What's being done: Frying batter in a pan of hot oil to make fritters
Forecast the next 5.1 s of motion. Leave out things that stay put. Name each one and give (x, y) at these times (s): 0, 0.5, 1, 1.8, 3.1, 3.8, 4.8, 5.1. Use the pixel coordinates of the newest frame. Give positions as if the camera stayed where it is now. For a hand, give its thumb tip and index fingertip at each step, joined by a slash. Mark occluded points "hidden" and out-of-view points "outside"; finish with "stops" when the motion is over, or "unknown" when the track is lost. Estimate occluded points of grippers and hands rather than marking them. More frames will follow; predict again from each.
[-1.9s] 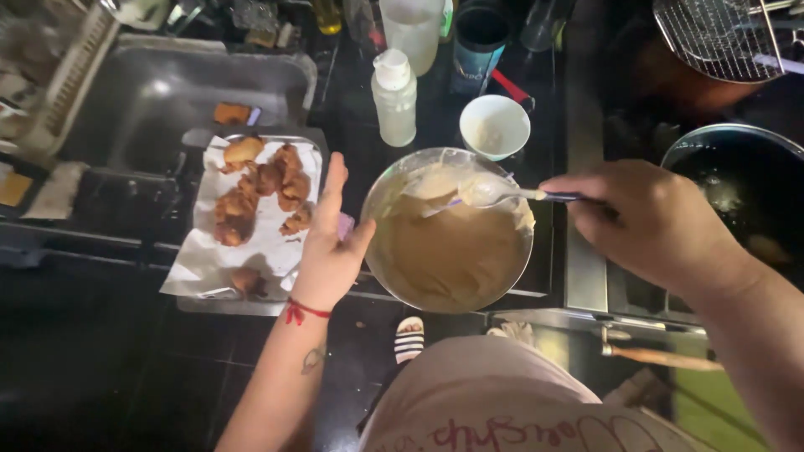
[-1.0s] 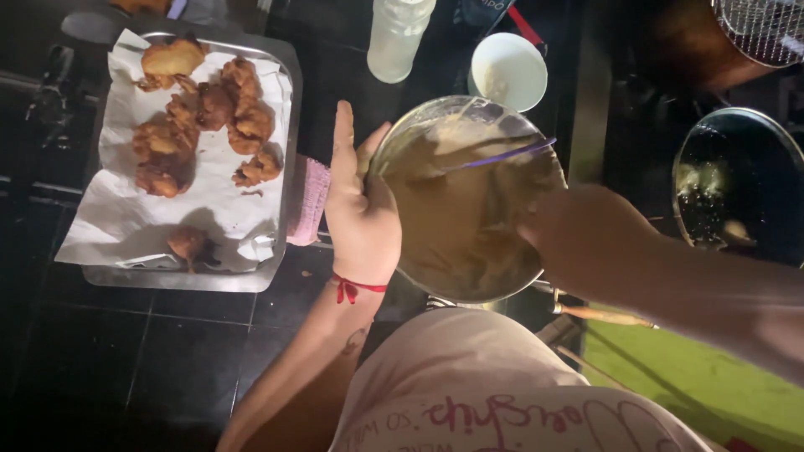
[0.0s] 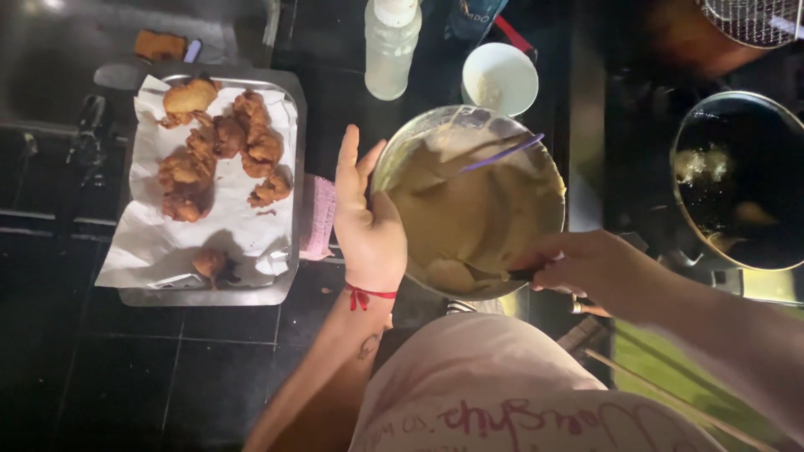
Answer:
metal mixing bowl of batter: (469, 202) (475, 203) (476, 207) (467, 209) (482, 211) (499, 207) (544, 201) (541, 197)
metal spoon with dark handle: (485, 276) (523, 251) (575, 215) (506, 248) (532, 238) (549, 226) (501, 230) (487, 250)
purple-handled utensil: (500, 154) (500, 154) (500, 154) (500, 154) (461, 129) (475, 104) (585, 169) (592, 162)
left hand: (372, 199)/(349, 134) (395, 183)/(361, 123) (394, 195)/(382, 120) (380, 205)/(368, 122) (452, 120)/(442, 35) (459, 124)/(484, 36) (557, 167)/(598, 87) (581, 158)/(598, 83)
right hand: (538, 281)/(515, 267) (604, 270)/(565, 253) (642, 222)/(602, 214) (556, 226)/(536, 243) (593, 259)/(571, 248) (610, 243)/(590, 253) (540, 256)/(513, 232) (513, 268)/(495, 254)

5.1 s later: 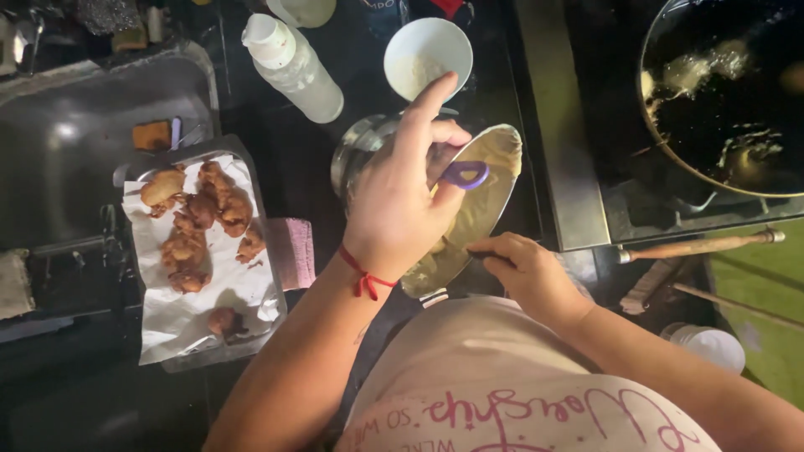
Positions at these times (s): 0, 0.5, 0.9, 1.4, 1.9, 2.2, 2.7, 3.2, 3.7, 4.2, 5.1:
metal mixing bowl of batter: (452, 208) (453, 209) (424, 205) (412, 220) (411, 223) (414, 221) (408, 211) (393, 202) (376, 194) (386, 211) (386, 204)
metal spoon with dark handle: (460, 249) (459, 267) (468, 240) (442, 233) (454, 239) (458, 229) (462, 251) (441, 259) (449, 238) (458, 237) (488, 200)
purple-handled utensil: (462, 176) (450, 176) (386, 173) (403, 186) (432, 201) (416, 195) (388, 180) (332, 188) (282, 192) (291, 200) (296, 202)
left hand: (469, 163)/(446, 85) (463, 159)/(428, 94) (387, 162)/(343, 102) (403, 176)/(362, 113) (422, 182)/(402, 130) (415, 181)/(385, 125) (388, 165)/(348, 110) (337, 176)/(295, 122) (290, 187)/(224, 144) (312, 190)/(251, 153) (345, 262)/(351, 199)
right hand: (490, 261)/(470, 249) (493, 276)/(474, 268) (501, 258)/(492, 244) (484, 233)/(456, 239) (489, 240)/(461, 242) (499, 231)/(471, 228) (496, 260)/(482, 249) (479, 277)/(469, 263) (478, 257)/(471, 231) (489, 261)/(477, 234) (550, 216)/(531, 187)

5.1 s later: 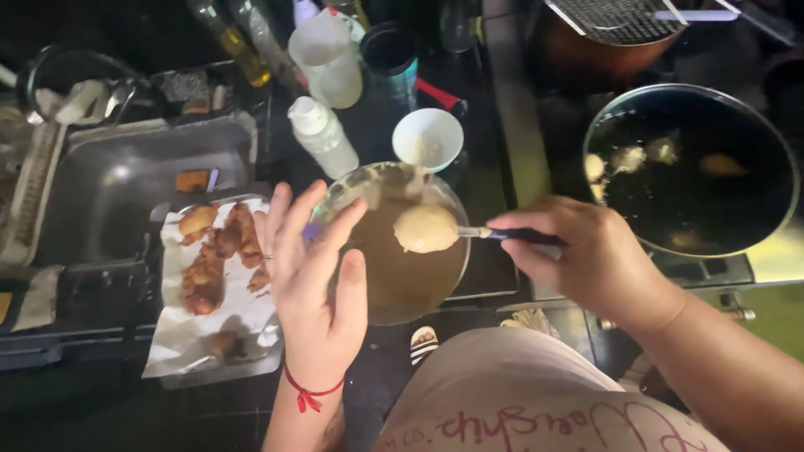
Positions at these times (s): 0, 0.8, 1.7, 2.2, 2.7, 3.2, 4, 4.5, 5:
metal mixing bowl of batter: (389, 244) (389, 244) (389, 244) (389, 244) (389, 244) (389, 244) (389, 244) (409, 243) (451, 259)
metal spoon with dark handle: (465, 231) (775, 177) (795, 181) outside outside (728, 122) (430, 225) (451, 232) (449, 268)
purple-handled utensil: (313, 232) (313, 232) (313, 232) (313, 232) (313, 232) (313, 232) (313, 232) (319, 231) (385, 229)
left hand: (353, 249)/(362, 209) (690, 210)/(785, 164) (675, 207)/(728, 161) (670, 199)/(704, 170) (674, 192)/(698, 170) (593, 166)/(612, 157) (323, 248)/(365, 214) (333, 236)/(281, 199) (382, 241)/(357, 174)
right hand: (511, 246)/(497, 222) outside/(800, 180) outside outside outside outside/(795, 122) (464, 232)/(459, 222) (494, 244)/(472, 227) (489, 278)/(458, 268)

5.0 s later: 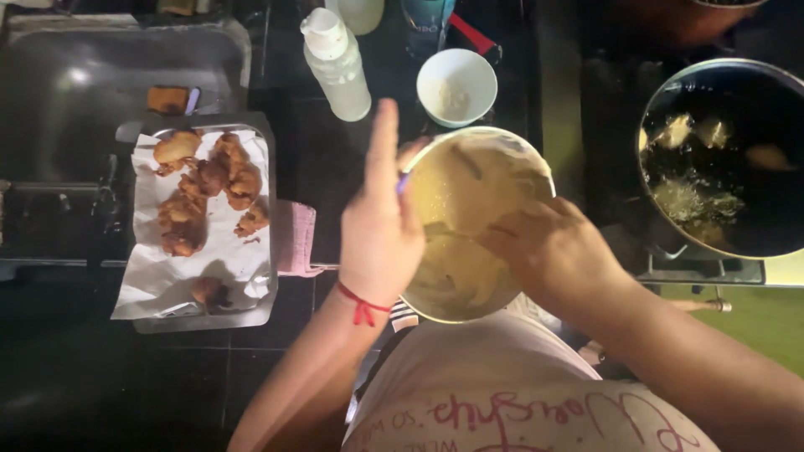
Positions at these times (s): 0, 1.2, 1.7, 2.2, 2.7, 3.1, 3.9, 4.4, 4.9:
metal mixing bowl of batter: (467, 225) (530, 243) (535, 237) (513, 228) (417, 206) (398, 209) (415, 211) (415, 213) (418, 192)
metal spoon with dark handle: (462, 234) (517, 271) (513, 292) (497, 291) (513, 246) (514, 213) (530, 195) (579, 202) (575, 166)
purple-handled utensil: (403, 183) (541, 212) (547, 203) (421, 196) (330, 190) (317, 197) (332, 199) stops
left hand: (397, 196)/(382, 112) (535, 192)/(559, 148) (539, 179)/(559, 136) (472, 187)/(492, 121) (334, 194)/(294, 139) (325, 196)/(282, 148) (336, 198)/(280, 151) (341, 187)/(280, 158) (372, 195)/(308, 137)
right hand: (505, 250)/(473, 235) (544, 279)/(520, 273) (540, 306)/(525, 295) (531, 301)/(510, 294) (549, 271)/(547, 245) (541, 238)/(540, 213) (565, 222)/(563, 197) (621, 220)/(612, 203) (635, 187)/(624, 166)

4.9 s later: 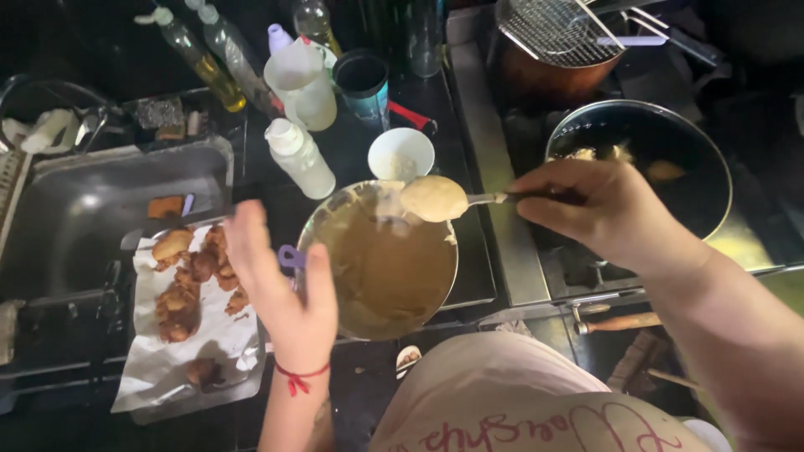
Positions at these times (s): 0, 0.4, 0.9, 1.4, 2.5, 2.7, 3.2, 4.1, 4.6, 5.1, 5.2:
metal mixing bowl of batter: (378, 260) (378, 260) (378, 260) (378, 260) (378, 260) (378, 260) (378, 260) (378, 260) (409, 261) (446, 273) (444, 270)
metal spoon with dark handle: (477, 198) (622, 168) (761, 158) (753, 159) (780, 162) (779, 165) (647, 173) (459, 216) (451, 250) (438, 292) (443, 308)
purple-handled utensil: (294, 259) (294, 259) (294, 259) (294, 259) (294, 259) (294, 259) (294, 259) (294, 259) (326, 250) (434, 257) (431, 252)
left hand: (316, 245)/(259, 208) (592, 225)/(633, 161) (673, 194)/(755, 150) (667, 181)/(730, 153) (649, 172)/(682, 149) (655, 166)/(700, 136) (600, 163)/(652, 127) (319, 267)/(247, 244) (336, 244)/(293, 199) (422, 250)/(424, 193) (418, 248)/(422, 191)
right hand: (524, 206)/(513, 191) (656, 186)/(647, 176) outside/(782, 171) (799, 168)/(778, 171) outside outside (698, 186)/(683, 175) (512, 227)/(491, 215) (502, 260)/(472, 249) (467, 306)/(442, 298) (486, 315)/(454, 307)

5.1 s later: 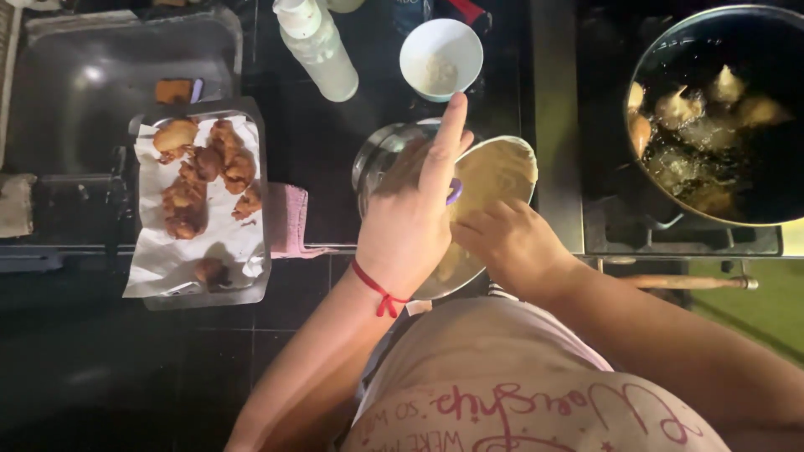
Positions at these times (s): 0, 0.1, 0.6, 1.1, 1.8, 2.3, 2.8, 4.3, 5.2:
metal mixing bowl of batter: (465, 211) (464, 207) (468, 204) (469, 195) (396, 175) (420, 184) (417, 187) (519, 140) (519, 140)
metal spoon with dark handle: (452, 226) (455, 244) (471, 242) (479, 261) (523, 203) (520, 163) (579, 154) outside outside
purple-handled utensil: (454, 191) (450, 185) (464, 176) (467, 163) (297, 165) (338, 178) (337, 173) (475, 160) (475, 160)
left hand: (441, 179)/(454, 106) (436, 177)/(452, 103) (449, 165)/(463, 93) (457, 150)/(457, 79) (315, 163)/(258, 94) (342, 171)/(298, 121) (350, 161)/(292, 118) outside outside
right hand: (482, 246)/(456, 234) (502, 259)/(467, 245) (508, 264)/(481, 240) (505, 272)/(488, 261) (561, 239)/(559, 212) (562, 194)/(559, 168) (621, 177)/(612, 156) outside outside

